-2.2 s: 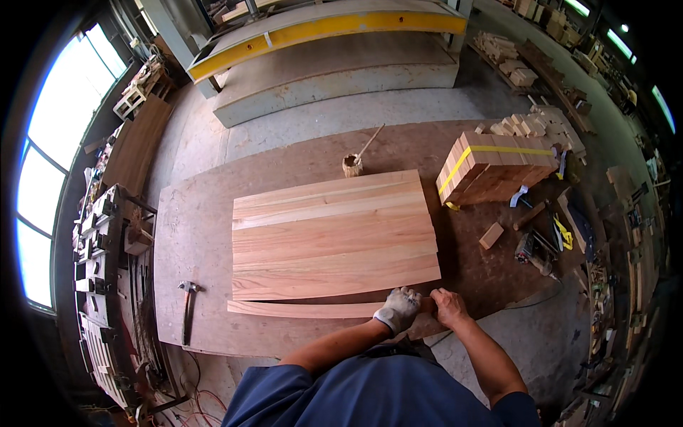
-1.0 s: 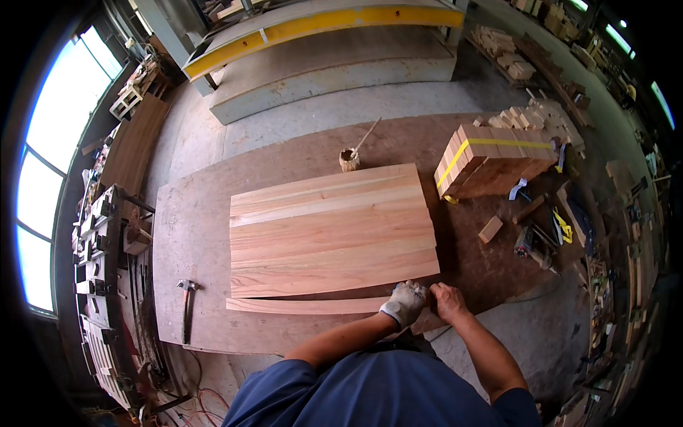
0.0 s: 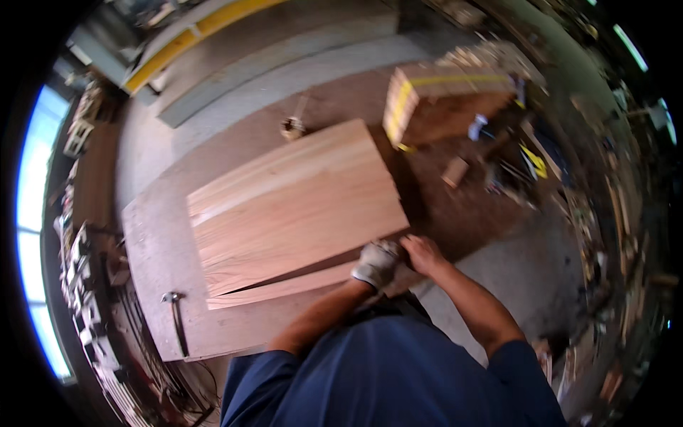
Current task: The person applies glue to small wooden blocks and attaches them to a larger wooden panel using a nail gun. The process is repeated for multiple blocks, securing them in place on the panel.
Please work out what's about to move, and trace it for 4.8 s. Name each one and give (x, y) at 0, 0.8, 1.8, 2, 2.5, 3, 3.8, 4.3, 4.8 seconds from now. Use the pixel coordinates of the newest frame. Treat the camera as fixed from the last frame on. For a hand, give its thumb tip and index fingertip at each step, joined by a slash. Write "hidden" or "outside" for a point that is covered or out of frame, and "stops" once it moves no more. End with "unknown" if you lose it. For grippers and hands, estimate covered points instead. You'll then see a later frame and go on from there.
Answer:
long narrow wooden strip: (311, 282) (312, 276) (312, 268) stops
left hand: (390, 263)/(393, 251) (388, 262)/(388, 246) (387, 249)/(380, 249) (389, 252)/(387, 237) (390, 245)/(393, 223) (394, 243)/(399, 227) (379, 248)/(382, 225) (380, 249)/(383, 228) (380, 253)/(387, 230)
right hand: (411, 252)/(405, 246) (427, 361)/(426, 363) (401, 361)/(401, 360) (391, 365)/(392, 365) (376, 366)/(374, 365) stops

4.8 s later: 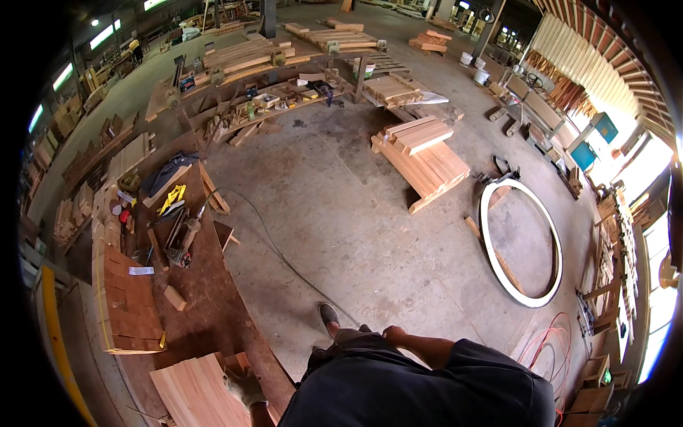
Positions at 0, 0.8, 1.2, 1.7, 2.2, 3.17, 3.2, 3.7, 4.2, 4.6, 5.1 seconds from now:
left hand: (248, 371)/(227, 365) (248, 370)/(228, 366) (247, 365)/(231, 361) (253, 361)/(234, 358) (257, 377)/(239, 375) (326, 417)/outside (326, 417)/outside (327, 417)/outside (328, 419)/outside (292, 423)/outside outside
right hand: (381, 340)/(383, 340) (381, 340)/(382, 340) (383, 335)/(384, 335) (395, 316)/(396, 316) (362, 297)/(363, 296) (272, 339)/(243, 329) (273, 339)/(242, 329) (275, 344)/(245, 331) (264, 342)/(240, 335) (263, 375)/(234, 382) (248, 365)/(235, 374)

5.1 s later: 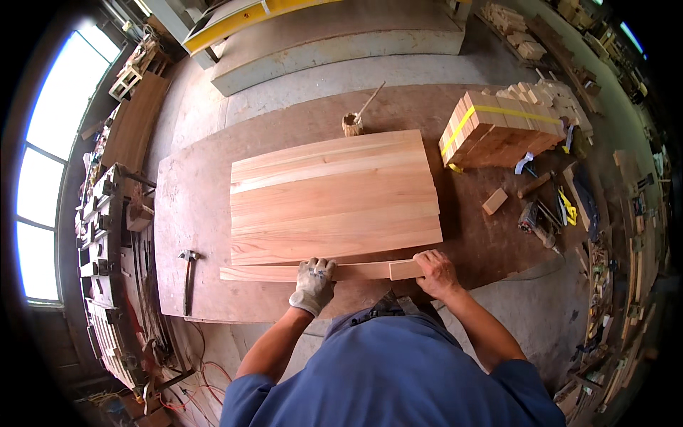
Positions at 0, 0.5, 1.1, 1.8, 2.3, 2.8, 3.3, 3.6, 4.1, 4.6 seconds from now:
long narrow wooden strip: (336, 272) (339, 235) (347, 235) (353, 238) stops
small wooden block: (406, 269) (404, 231) (399, 236) (404, 235) (445, 246) (479, 255) (447, 253) (395, 247) (424, 231) (441, 217)
small crusted glue pot: (352, 125) (352, 125) (357, 126) (427, 164) (465, 193) (483, 197) stops
wooden glue stick: (370, 100) (370, 100) (368, 102) (457, 158) (493, 196) (503, 202) (506, 201) (502, 197) (508, 195) (516, 200)
left hand: (334, 283)/(334, 265) (348, 234)/(338, 211) (365, 133)/(348, 115) (435, 171)/(429, 156) (464, 201)/(465, 180) (477, 206)/(474, 180) (436, 273)/(438, 244) (391, 247)/(389, 237) (413, 227)/(419, 227) (424, 209)/(439, 215)
right hand: (420, 275)/(417, 259) (414, 242)/(414, 225) (414, 240)/(411, 231) (413, 246)/(415, 229) (410, 240)/(410, 233) (474, 274)/(485, 255) (486, 241)/(489, 228) (494, 194)/(493, 196) (500, 190)/(500, 194) (520, 194)/(513, 198)

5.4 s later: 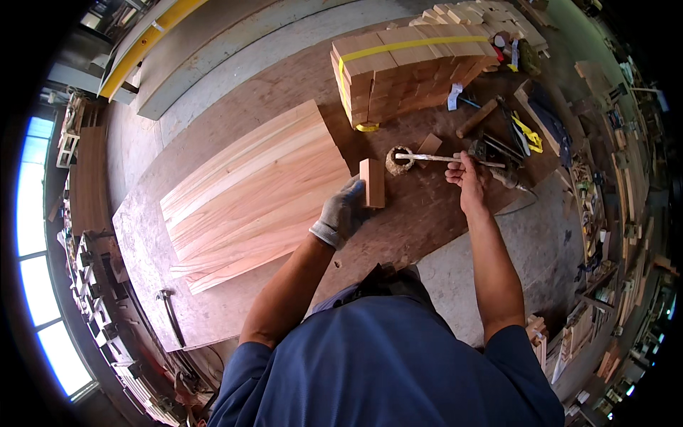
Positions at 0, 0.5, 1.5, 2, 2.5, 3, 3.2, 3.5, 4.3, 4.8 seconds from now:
wooden glue stick: (449, 159) (451, 162) (453, 168) (443, 184) (443, 183) (438, 197) (442, 182) (436, 204) (435, 208) (448, 194)
left hand: (360, 181)/(374, 177) (350, 187)/(363, 182) (358, 178)/(374, 177) (367, 181)/(384, 177) (375, 192)/(382, 181) (375, 194)/(383, 180) (378, 198)/(383, 182) (362, 183)/(380, 178) (358, 183)/(377, 179) (371, 192)/(378, 180)
right hand: (464, 153)/(455, 155) (468, 158)/(458, 158) (472, 162)/(463, 165) (471, 177)/(461, 177) (469, 182)/(458, 179) (466, 191)/(453, 190) (468, 185)/(456, 180) (461, 205)/(449, 203) (456, 207)/(445, 206) (470, 199)/(460, 191)

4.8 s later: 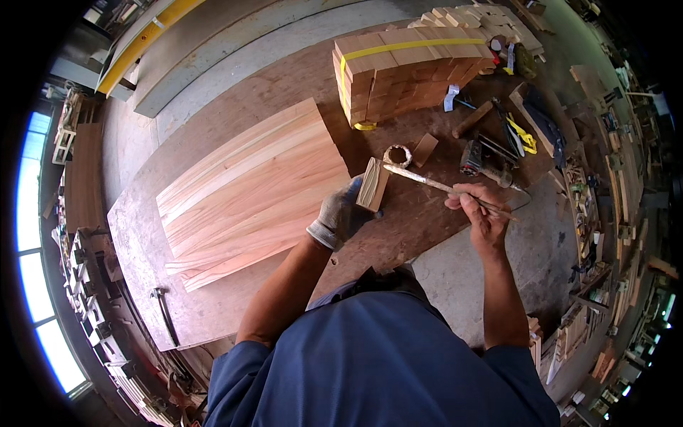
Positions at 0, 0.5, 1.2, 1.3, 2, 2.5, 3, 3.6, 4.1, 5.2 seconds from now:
small wooden block: (372, 186) (372, 188) (364, 189) (361, 188) (364, 182) (365, 183) (367, 186) (347, 194) (343, 214) (347, 215)
wooden glue stick: (446, 189) (444, 191) (420, 152) (432, 149) (436, 187) (437, 187) (442, 169) (444, 152) (422, 139) (422, 139)
left hand: (369, 189)/(376, 177) (374, 209)/(370, 180) (351, 188)/(363, 185) (345, 184)/(362, 182) (347, 177)/(366, 178) (349, 177)/(366, 178) (352, 180)/(370, 178) (335, 191)/(347, 183) (335, 225)/(338, 203) (341, 226)/(339, 209)
right hand: (467, 194)/(457, 187) (463, 191)/(451, 189) (411, 152)/(411, 151) (427, 146)/(427, 146) (461, 187)/(448, 184) (455, 184)/(442, 184) (461, 169)/(450, 164) (448, 147)/(443, 147) (408, 189)/(410, 186) (490, 183)/(493, 162)

